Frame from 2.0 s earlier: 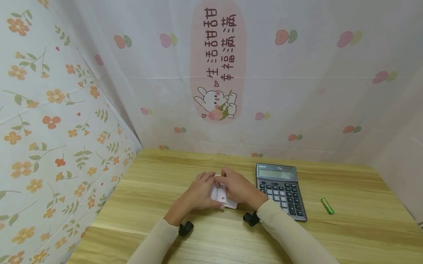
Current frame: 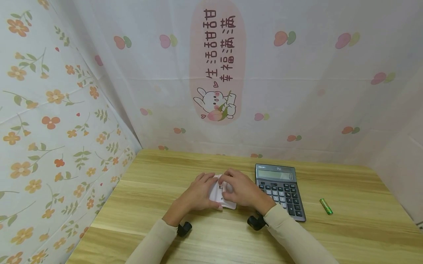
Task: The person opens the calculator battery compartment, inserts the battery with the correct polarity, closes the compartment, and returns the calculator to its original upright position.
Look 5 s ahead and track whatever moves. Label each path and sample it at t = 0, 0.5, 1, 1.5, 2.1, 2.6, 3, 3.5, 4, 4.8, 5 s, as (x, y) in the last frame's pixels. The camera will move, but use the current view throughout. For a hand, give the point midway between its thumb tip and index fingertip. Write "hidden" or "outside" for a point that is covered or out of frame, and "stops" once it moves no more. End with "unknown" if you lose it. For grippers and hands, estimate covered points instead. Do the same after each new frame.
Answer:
pale pink battery cover: (226, 188) (230, 187) (239, 193) (245, 202) stops
right hand: (223, 190) (227, 189) (238, 196) (244, 206) (244, 208) (244, 205) (255, 199) (284, 198) (316, 204) (328, 203) (327, 204)

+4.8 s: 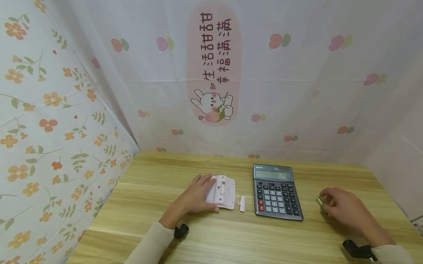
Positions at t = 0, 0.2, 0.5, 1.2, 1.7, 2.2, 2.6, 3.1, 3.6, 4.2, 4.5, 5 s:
green battery: (321, 203) (321, 203) (320, 203) (314, 198) (305, 193) (289, 188) (279, 188) (267, 187) (253, 185) (232, 185) (227, 181) (222, 184)
right hand: (325, 202) (324, 203) (323, 204) (316, 198) (306, 193) (290, 189) (280, 188) (268, 188) (253, 187) (233, 187) (228, 181) (223, 182)

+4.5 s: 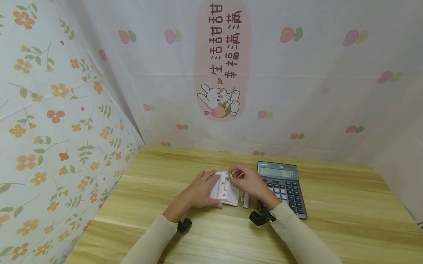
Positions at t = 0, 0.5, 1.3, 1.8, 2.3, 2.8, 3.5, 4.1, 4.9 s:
green battery: (231, 177) (226, 180) (226, 183) stops

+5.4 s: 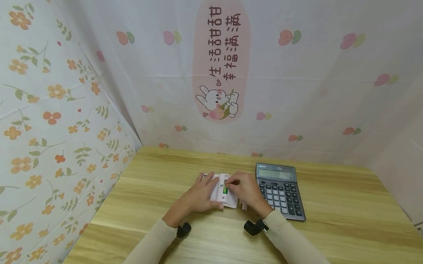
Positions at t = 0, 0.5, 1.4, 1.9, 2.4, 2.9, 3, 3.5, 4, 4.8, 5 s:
pale pink battery cover: (245, 206) (245, 206) (245, 206) (245, 201) (245, 202) (242, 196) (241, 194) (238, 185) (233, 183) (225, 183) (225, 184)
right hand: (228, 186) (234, 189) (244, 198) (246, 203) (246, 204) (243, 198) (242, 197) (237, 188) (233, 184) (226, 185) (226, 186)

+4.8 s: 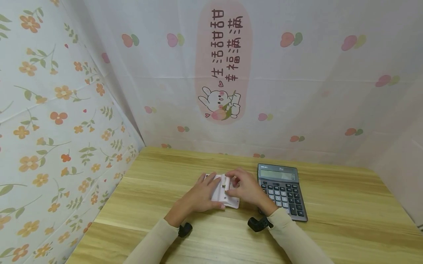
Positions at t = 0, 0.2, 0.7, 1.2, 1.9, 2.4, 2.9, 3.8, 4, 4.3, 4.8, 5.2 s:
right hand: (228, 185) (228, 186) (228, 187) (228, 187) (228, 186) (228, 185) (228, 183) (229, 185) (229, 185) (229, 185) (232, 183) (237, 177)

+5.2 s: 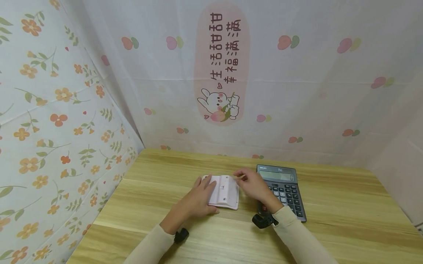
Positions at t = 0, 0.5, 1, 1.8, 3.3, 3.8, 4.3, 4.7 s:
pale pink calculator: (220, 191) (220, 192) (220, 191) (222, 190) (220, 177) (221, 178) (224, 183) (226, 186)
left hand: (220, 196) (221, 197) (221, 198) (222, 195) (211, 178) (209, 176) (211, 181) (215, 188)
right hand: (237, 178) (235, 181) (233, 181) (234, 179) (240, 167) (242, 168) (243, 169) (244, 172)

